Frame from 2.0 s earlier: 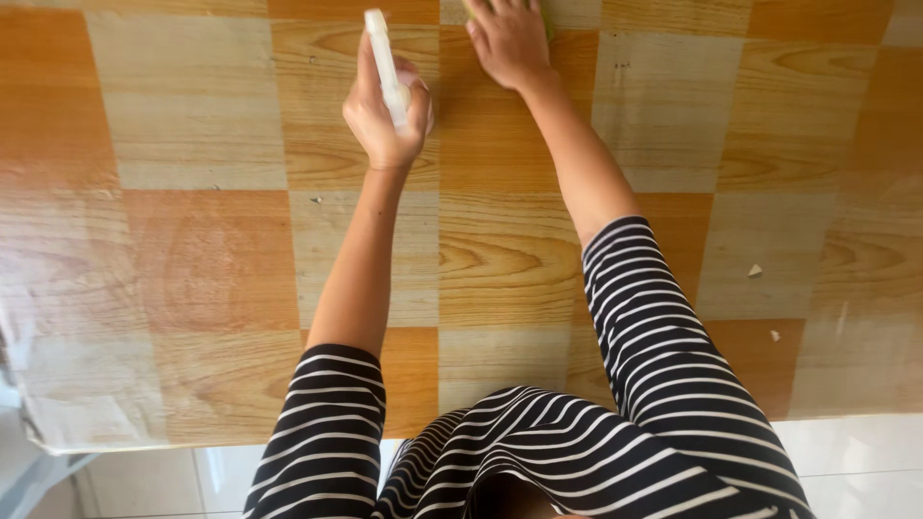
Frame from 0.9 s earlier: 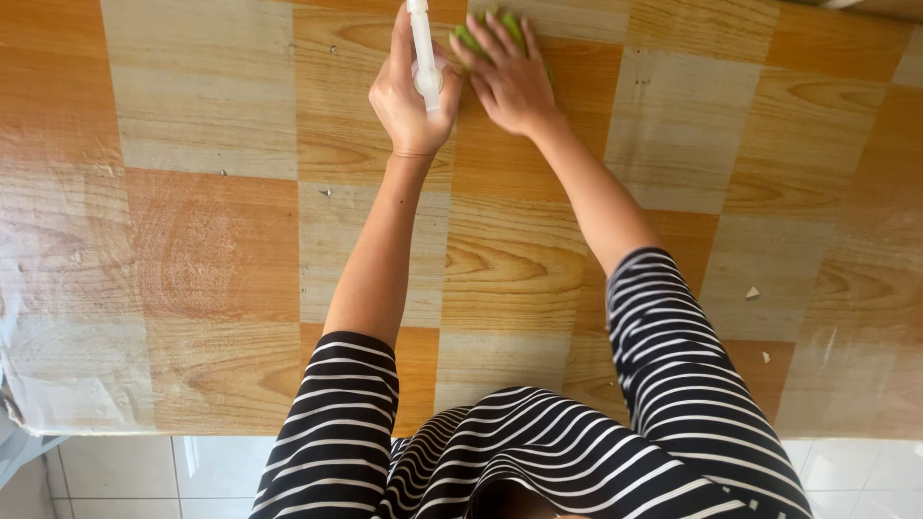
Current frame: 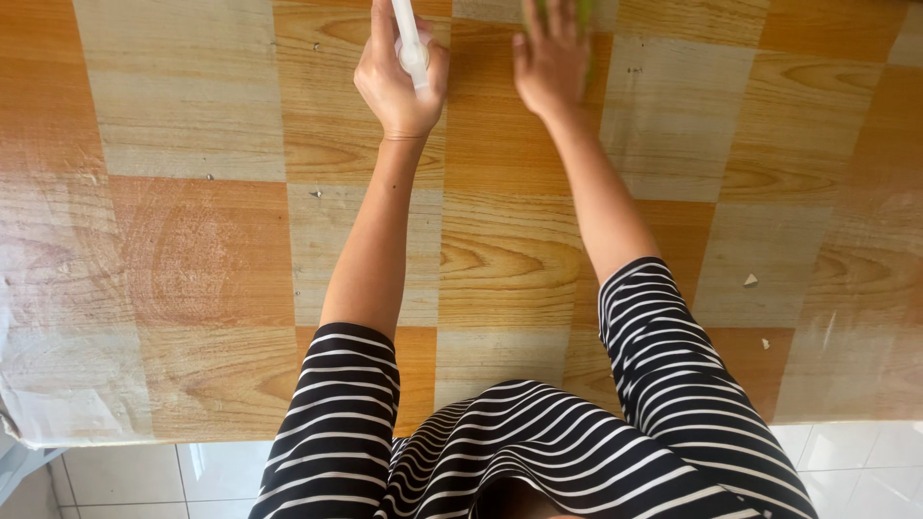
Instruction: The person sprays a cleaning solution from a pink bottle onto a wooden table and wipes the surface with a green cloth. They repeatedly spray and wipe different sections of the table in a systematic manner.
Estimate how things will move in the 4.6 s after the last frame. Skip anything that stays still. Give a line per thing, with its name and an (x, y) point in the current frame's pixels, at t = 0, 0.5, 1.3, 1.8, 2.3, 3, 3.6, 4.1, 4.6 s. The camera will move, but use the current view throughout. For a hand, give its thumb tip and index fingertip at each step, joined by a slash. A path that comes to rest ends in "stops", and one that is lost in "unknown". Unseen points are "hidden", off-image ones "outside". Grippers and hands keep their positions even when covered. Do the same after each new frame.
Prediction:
green cloth: (568, 14) (506, 8) (498, 108) (493, 50) (494, 115) (532, 145) (570, 69) (586, 92) (590, 55)
left hand: (429, 41)/outside (428, 40)/outside (431, 43)/(401, 2) (435, 48)/(417, 20) (435, 46)/(417, 25) (431, 44)/(407, 17) (429, 47)/(405, 15) (433, 44)/(405, 17) (430, 42)/(409, 31)
right hand: (515, 29)/outside (474, 6)/(483, 11) (468, 134)/(456, 96) (456, 66)/(456, 20) (464, 140)/(457, 99) (506, 169)/(500, 132) (530, 82)/(539, 40) (552, 107)/(557, 68) (553, 51)/(558, 11)

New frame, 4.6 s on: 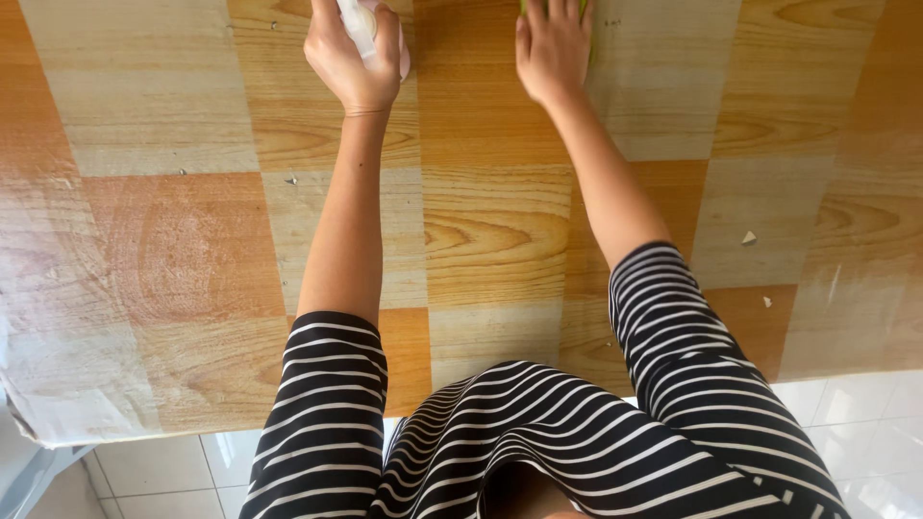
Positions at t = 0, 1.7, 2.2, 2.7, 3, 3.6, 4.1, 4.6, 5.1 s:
pink spray bottle with white nozzle: (368, 30) (374, 27) (369, 23) (378, 26) (381, 29) (405, 76) (424, 112) (440, 130) (425, 171)
green cloth: (558, 14) outside (486, 0) (522, 10) (459, 28) (599, 49) (496, 98) (636, 123) (503, 168)
left hand: (378, 6)/outside (391, 12)/outside (386, 5)/outside (392, 5)/outside (395, 6)/outside (416, 57)/(381, 11) (433, 94)/(386, 46) (446, 114)/(411, 58) (435, 152)/(392, 102)
right hand: (519, 12)/outside (418, 13)/outside unknown

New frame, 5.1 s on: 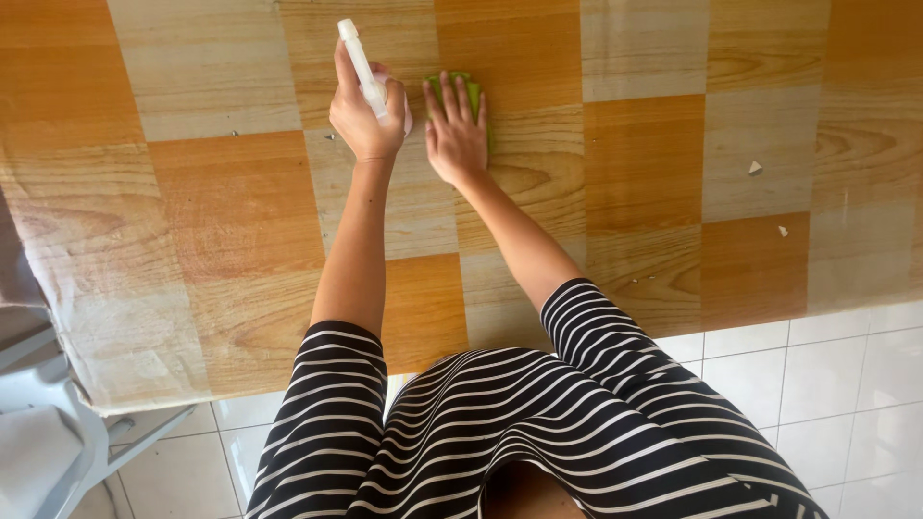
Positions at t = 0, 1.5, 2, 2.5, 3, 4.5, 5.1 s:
pink spray bottle with white nozzle: (379, 95) (425, 179) (413, 179) (410, 178) (416, 180) stops
green cloth: (456, 102) (482, 146) (476, 205) (485, 155) (516, 153) (550, 186) (495, 141)
left hand: (386, 78)/(342, 32) (428, 161)/(388, 132) (419, 163)/(377, 134) stops
right hand: (429, 117)/(434, 79) (460, 176)/(447, 142) (469, 234)/(446, 210) (463, 187)/(450, 154) (490, 176)/(480, 143) (518, 198)/(526, 165) (468, 163)/(468, 128)

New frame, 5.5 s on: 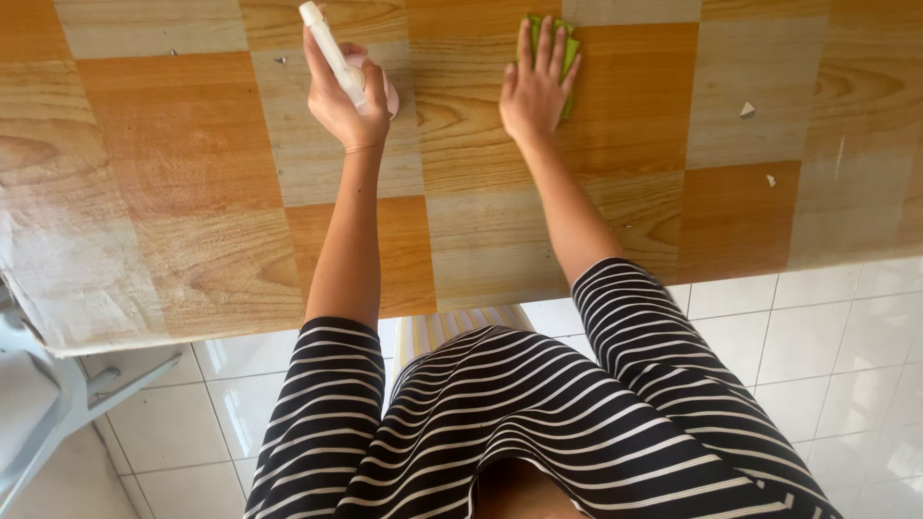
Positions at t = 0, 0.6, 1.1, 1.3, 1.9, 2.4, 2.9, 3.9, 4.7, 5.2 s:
pink spray bottle with white nozzle: (361, 84) (369, 98) (372, 162) (367, 180) (402, 232) (413, 236) (418, 237) (418, 241) (401, 244) (406, 235)
green cloth: (548, 58) (489, 148) (525, 163) (464, 214) (482, 156) (520, 220) (535, 209) (485, 190) (534, 220) (498, 254)
left hand: (363, 64)/(304, 22) (372, 76)/(321, 28) (378, 147)/(341, 100) (377, 165)/(340, 121) (412, 215)/(377, 182) (418, 220)/(381, 188) (421, 220)/(387, 184) (425, 224)/(386, 188) (413, 228)/(372, 193) (416, 219)/(378, 181)
right hand: (508, 63)/(525, 24) (465, 166)/(467, 130) (491, 173)/(505, 141) (445, 233)/(442, 200) (456, 184)/(449, 149) (505, 246)/(490, 216) (517, 233)/(510, 202) (454, 209)/(457, 172) (498, 232)/(513, 199) (478, 278)/(474, 247)

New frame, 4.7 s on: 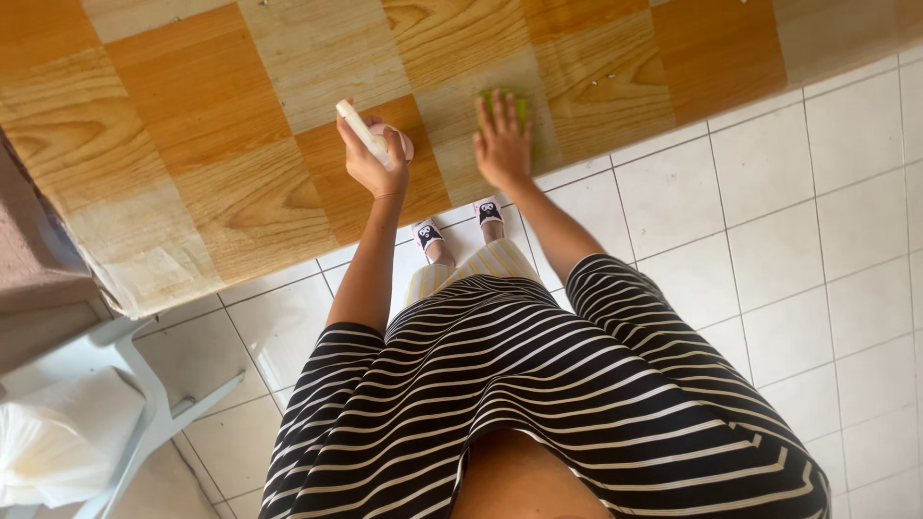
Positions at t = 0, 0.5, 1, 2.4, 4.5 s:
pink spray bottle with white nozzle: (381, 144) (383, 135) (424, 72) outside outside
green cloth: (503, 114) (478, 154) (531, 90) hidden outside
left hand: (387, 127)/(343, 101) (388, 120)/(345, 88) (428, 54)/(385, 23) outside outside
right hand: (473, 134)/(480, 100) (466, 181)/(455, 152) (522, 119)/(505, 93) outside outside

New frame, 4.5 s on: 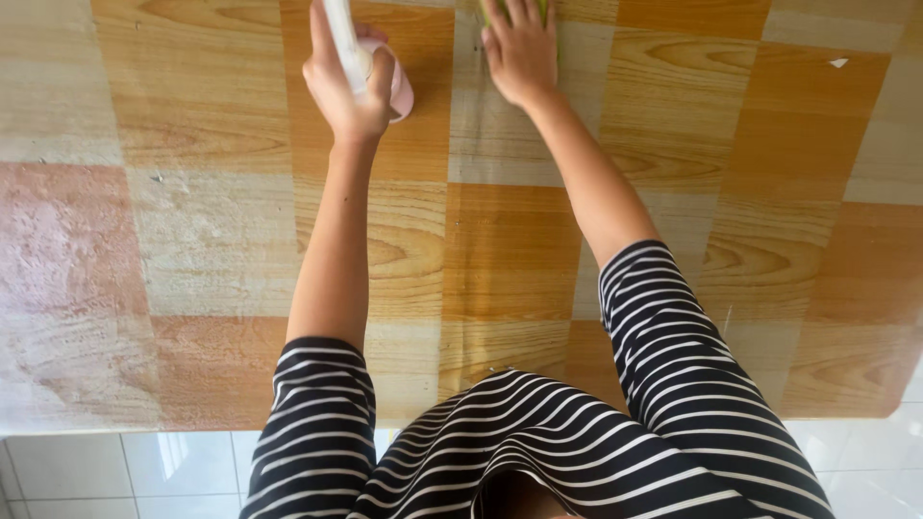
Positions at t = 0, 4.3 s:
pink spray bottle with white nozzle: (369, 72) (408, 130)
left hand: (377, 42)/outside (420, 94)/(395, 95)

